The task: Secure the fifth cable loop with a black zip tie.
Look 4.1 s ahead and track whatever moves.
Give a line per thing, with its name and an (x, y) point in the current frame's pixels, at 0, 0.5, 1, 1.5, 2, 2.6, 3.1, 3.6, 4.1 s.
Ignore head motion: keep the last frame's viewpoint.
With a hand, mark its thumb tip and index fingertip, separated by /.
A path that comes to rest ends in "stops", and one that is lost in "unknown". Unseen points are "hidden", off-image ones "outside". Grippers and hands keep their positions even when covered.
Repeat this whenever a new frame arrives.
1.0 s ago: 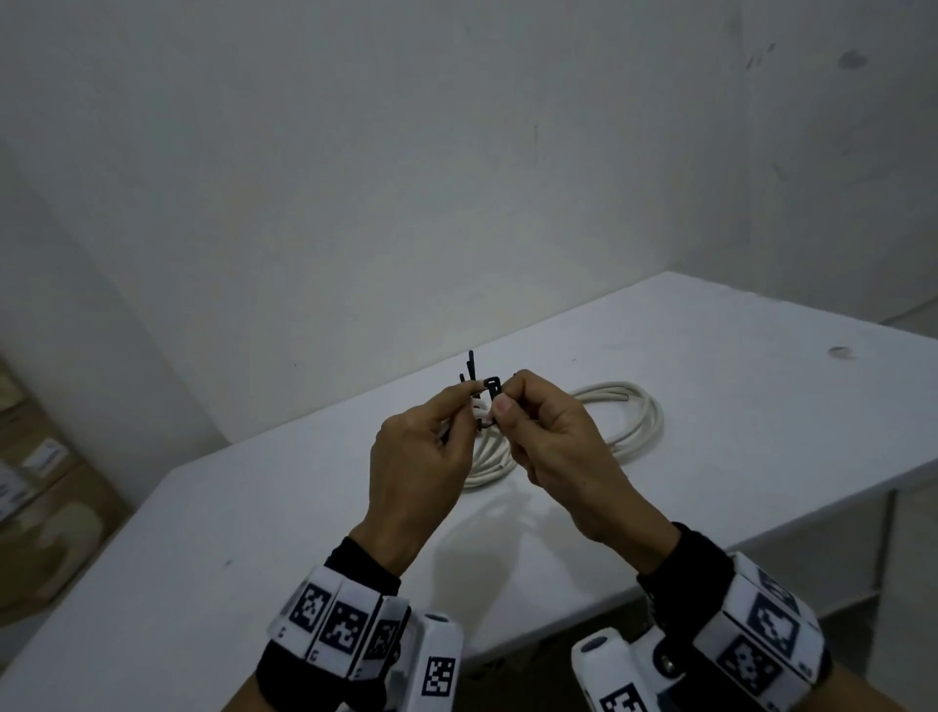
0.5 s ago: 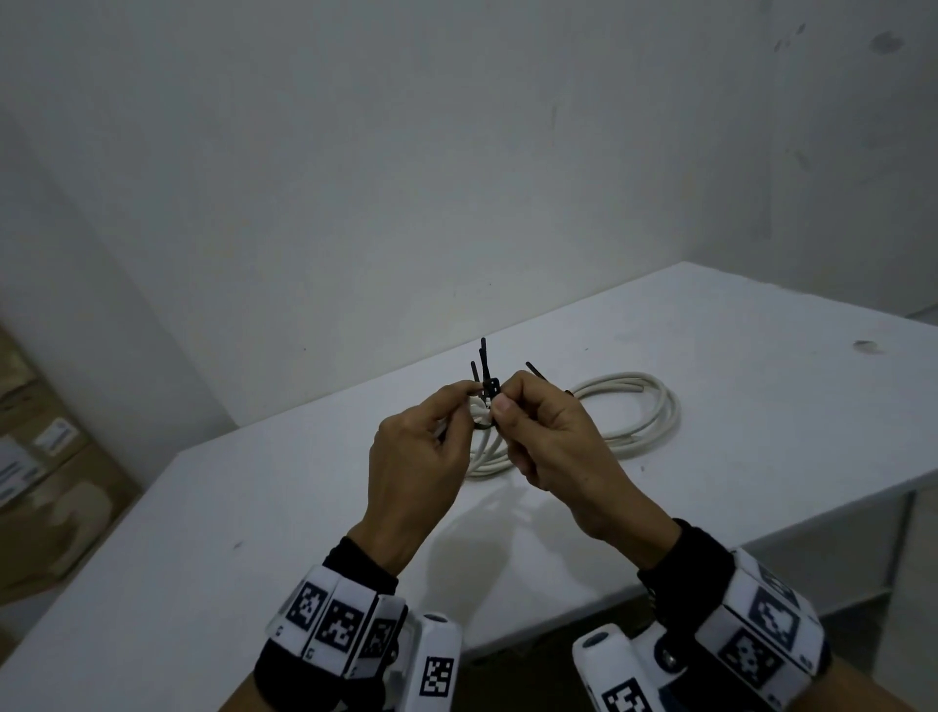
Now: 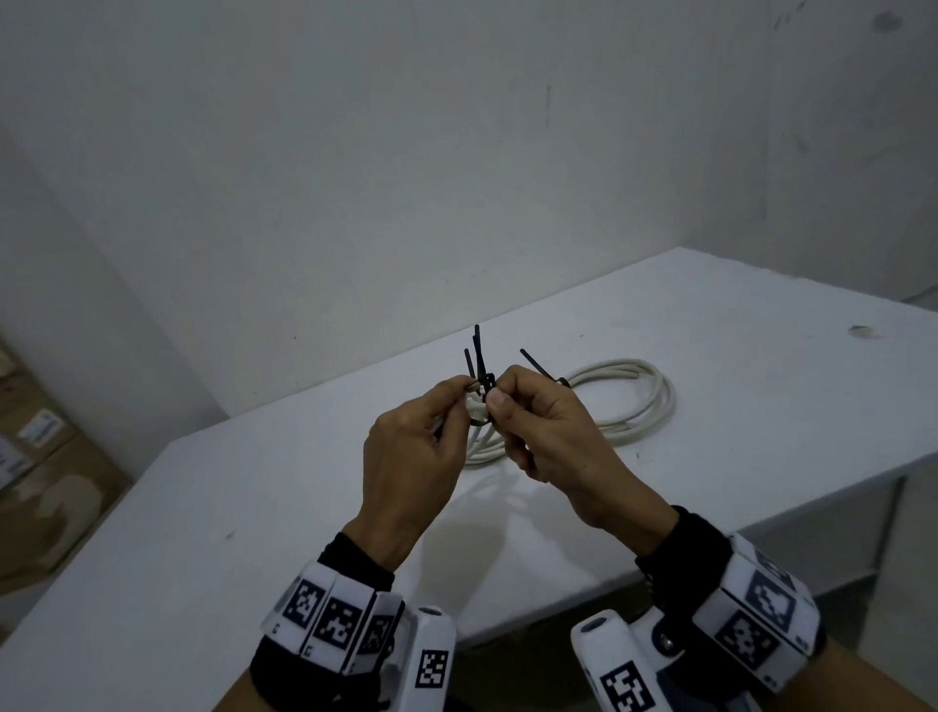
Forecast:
coiled white cable loop: (476, 411) (481, 456) (486, 504) (502, 514) (504, 516) (482, 499) (491, 475) (529, 451) (609, 386)
black zip tie: (487, 385) (489, 403) (492, 426) (501, 386) (479, 390) (412, 376) (443, 362) (504, 359) (571, 333)
left hand: (458, 397)/(478, 379) (473, 404)/(490, 391) (491, 402)/(509, 382) (496, 418)/(496, 433) (478, 421)/(453, 442) (433, 410)/(429, 423) (453, 480)/(451, 488) (494, 444)/(487, 444) (573, 394)/(558, 400)
right hand: (491, 393)/(494, 418) (489, 410)/(496, 436) (490, 394)/(499, 398) (487, 311)/(504, 315) (473, 314)/(477, 318) (491, 432)/(502, 452) (520, 411)/(520, 429) (568, 416)/(558, 404) (645, 356)/(641, 361)

